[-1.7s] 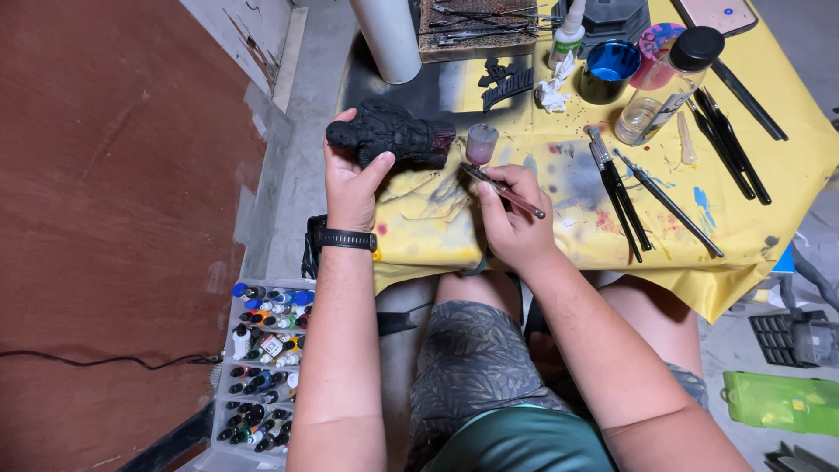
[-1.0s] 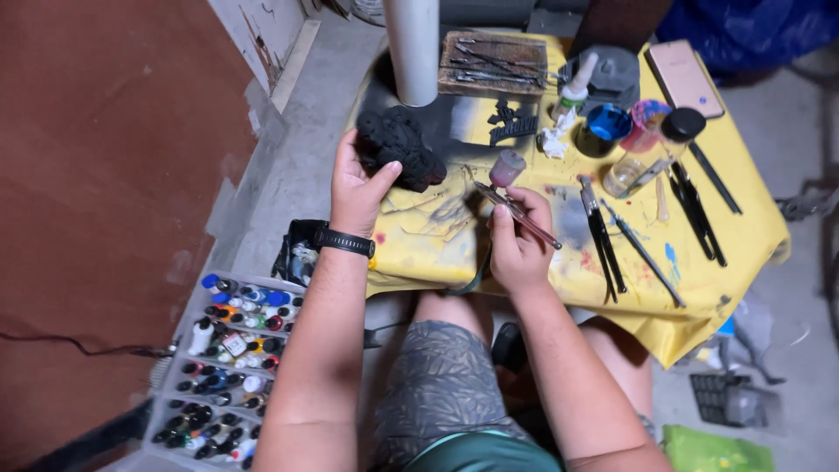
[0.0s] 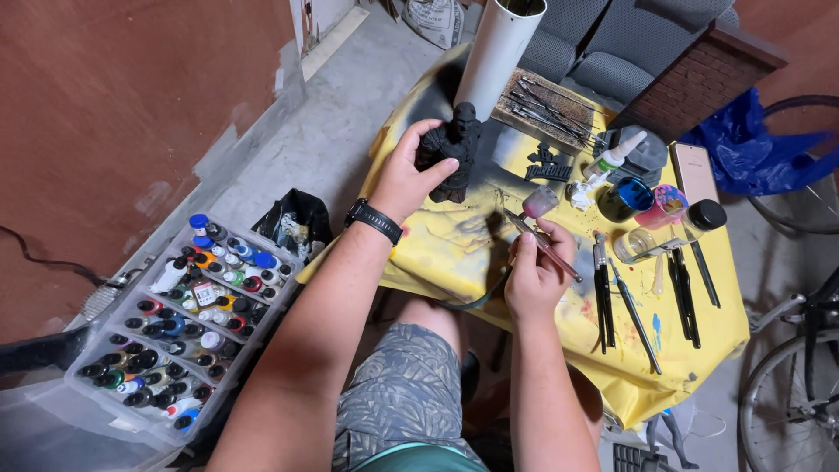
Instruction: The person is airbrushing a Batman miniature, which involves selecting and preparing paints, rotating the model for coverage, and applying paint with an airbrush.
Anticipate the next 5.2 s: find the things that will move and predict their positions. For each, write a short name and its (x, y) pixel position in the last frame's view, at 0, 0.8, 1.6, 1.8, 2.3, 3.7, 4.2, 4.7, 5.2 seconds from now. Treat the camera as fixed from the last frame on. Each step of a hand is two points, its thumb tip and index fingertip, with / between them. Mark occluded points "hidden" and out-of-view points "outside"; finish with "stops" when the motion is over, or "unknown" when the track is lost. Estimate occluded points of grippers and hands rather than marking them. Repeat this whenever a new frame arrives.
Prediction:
red airbrush with paint cup: (540, 243) (508, 255) (503, 250) (500, 253) stops
right hand: (530, 234)/(540, 221) (498, 247)/(502, 235) (492, 246)/(499, 232) (488, 251)/(500, 236) (486, 253)/(501, 239) stops

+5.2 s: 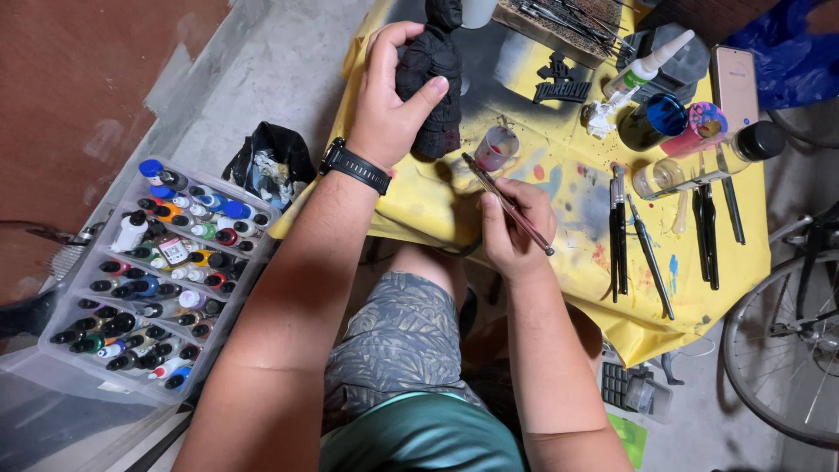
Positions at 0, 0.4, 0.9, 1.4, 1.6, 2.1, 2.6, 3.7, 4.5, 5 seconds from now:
black miniature bust figure: (431, 79) (432, 79) (433, 76) (437, 76) (441, 69) (441, 70) (442, 71) (442, 71) (446, 72) (449, 73)
red airbrush with paint cup: (505, 201) (504, 198) (507, 198) (534, 191) (540, 189) (544, 186) (539, 184) (529, 187) (521, 188) (517, 188)
left hand: (440, 80)/(419, 31) (440, 81)/(419, 31) (440, 80)/(421, 30) (446, 85)/(411, 28) (439, 83)/(401, 20) (442, 86)/(405, 24) (445, 88)/(407, 26) (447, 89)/(410, 28) (447, 90)/(416, 33) (448, 92)/(417, 34)
right hand: (489, 198)/(505, 185) (489, 197)/(507, 182) (494, 197)/(509, 181) (523, 185)/(537, 164) (531, 176)/(542, 159) (536, 172)/(546, 158) (530, 172)/(540, 163) (516, 177)/(526, 171) (507, 186)/(524, 172) (502, 187)/(519, 172)

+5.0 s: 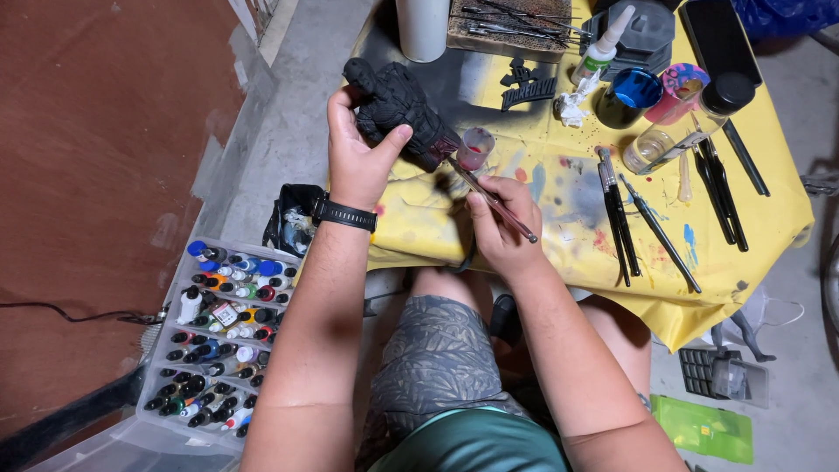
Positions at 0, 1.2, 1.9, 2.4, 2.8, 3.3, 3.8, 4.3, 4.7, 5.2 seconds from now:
black miniature bust figure: (401, 111) (400, 113) (399, 111) (396, 109) (396, 109) (398, 109) (398, 110) (399, 110) (396, 109) (380, 105)
red airbrush with paint cup: (489, 197) (492, 197) (514, 185) (507, 185) (503, 186) (498, 188) (495, 190) (502, 186) (506, 183) (514, 182)
left hand: (405, 127)/(364, 87) (405, 128)/(364, 89) (403, 128)/(357, 79) (398, 127)/(350, 79) (400, 126)/(352, 79) (402, 127)/(355, 80) (402, 127)/(356, 80) (402, 128)/(354, 80) (400, 126)/(351, 79) (380, 113)/(329, 83)
right hand: (475, 199)/(488, 181) (477, 198)/(485, 185) (503, 174)/(507, 160) (495, 176)/(500, 164) (491, 178)/(497, 169) (487, 180)/(495, 171) (481, 185)/(491, 174) (488, 179)/(496, 170) (495, 173)/(502, 163) (507, 171)/(513, 154)

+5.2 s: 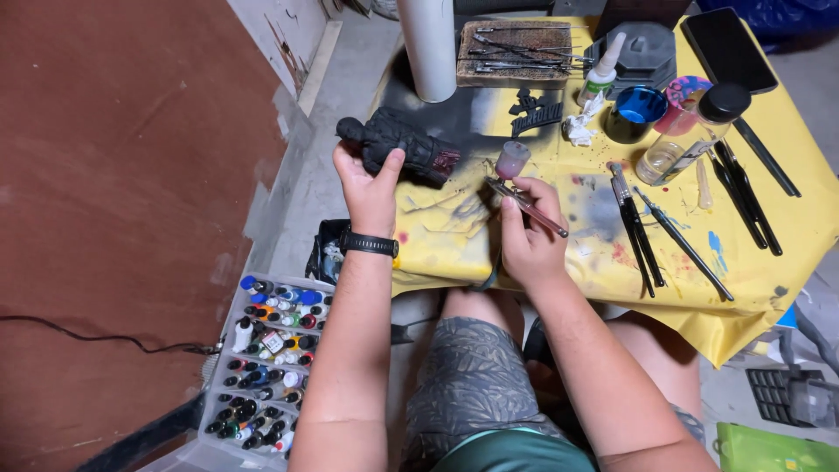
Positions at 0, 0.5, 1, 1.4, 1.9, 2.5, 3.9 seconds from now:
red airbrush with paint cup: (522, 205) (519, 206) (506, 215) stops
left hand: (399, 152)/(353, 132) (407, 156)/(356, 125) (419, 158)/(371, 126) stops
right hand: (514, 194)/(518, 179) (507, 199)/(511, 182) (492, 210)/(495, 197) (487, 212)/(493, 202) (491, 223)/(503, 206) stops

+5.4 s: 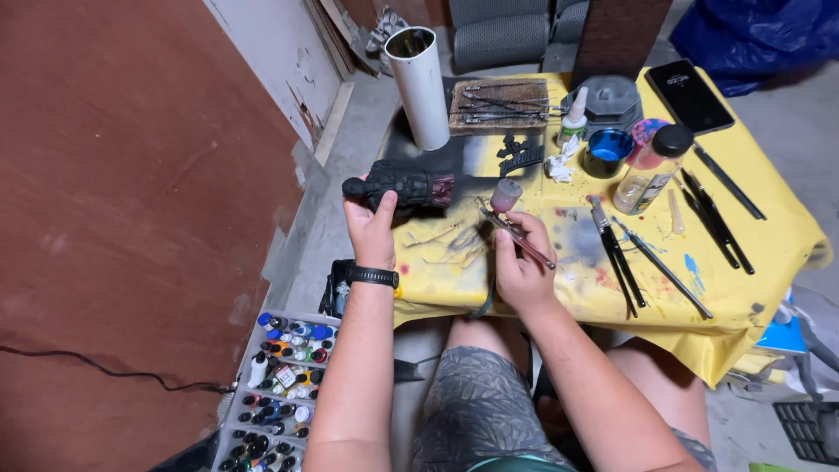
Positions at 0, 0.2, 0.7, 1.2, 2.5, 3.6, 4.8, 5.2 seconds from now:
black miniature bust figure: (400, 187) (407, 175) (473, 117) (480, 115) (331, 175) (323, 215) (422, 180) (426, 179)
red airbrush with paint cup: (515, 236) (518, 236) (514, 245) (512, 248) (515, 240) (515, 239) (542, 204) (543, 204)
left hand: (393, 192)/(363, 176) (402, 184)/(369, 158) (474, 110)/(464, 67) (487, 110)/(481, 69) (323, 179)/(300, 148) (305, 202)/(286, 190) (419, 180)/(384, 156) (423, 188)/(393, 159)
right hand: (507, 228)/(511, 212) (506, 227)/(510, 210) (505, 237)/(509, 224) (501, 240)/(503, 227) (506, 230)/(509, 216) (504, 233)/(506, 218) (533, 197)/(534, 183) (533, 200)/(534, 184)

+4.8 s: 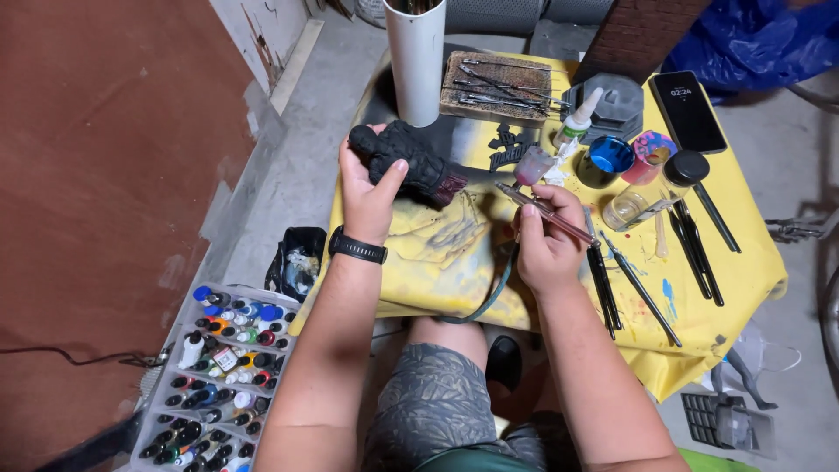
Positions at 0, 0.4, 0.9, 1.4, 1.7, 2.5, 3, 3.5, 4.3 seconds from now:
black miniature bust figure: (408, 163) (412, 161) (403, 177) (407, 199) (417, 194) stops
red airbrush with paint cup: (543, 212) (543, 212) (542, 211) (540, 211) (526, 223) (514, 229) (507, 235) (506, 234) (519, 227)
left hand: (405, 162)/(367, 127) (408, 171)/(376, 131) (389, 191)/(364, 150) (397, 228)/(370, 186) (404, 225)/(381, 182) stops
right hand: (534, 203)/(538, 187) (533, 205)/(537, 188) (529, 204)/(533, 188) (529, 205)/(532, 190) (518, 213)/(522, 198) (507, 222)/(513, 211) (498, 226)/(504, 216) (497, 228)/(503, 217) (508, 221)/(515, 211)

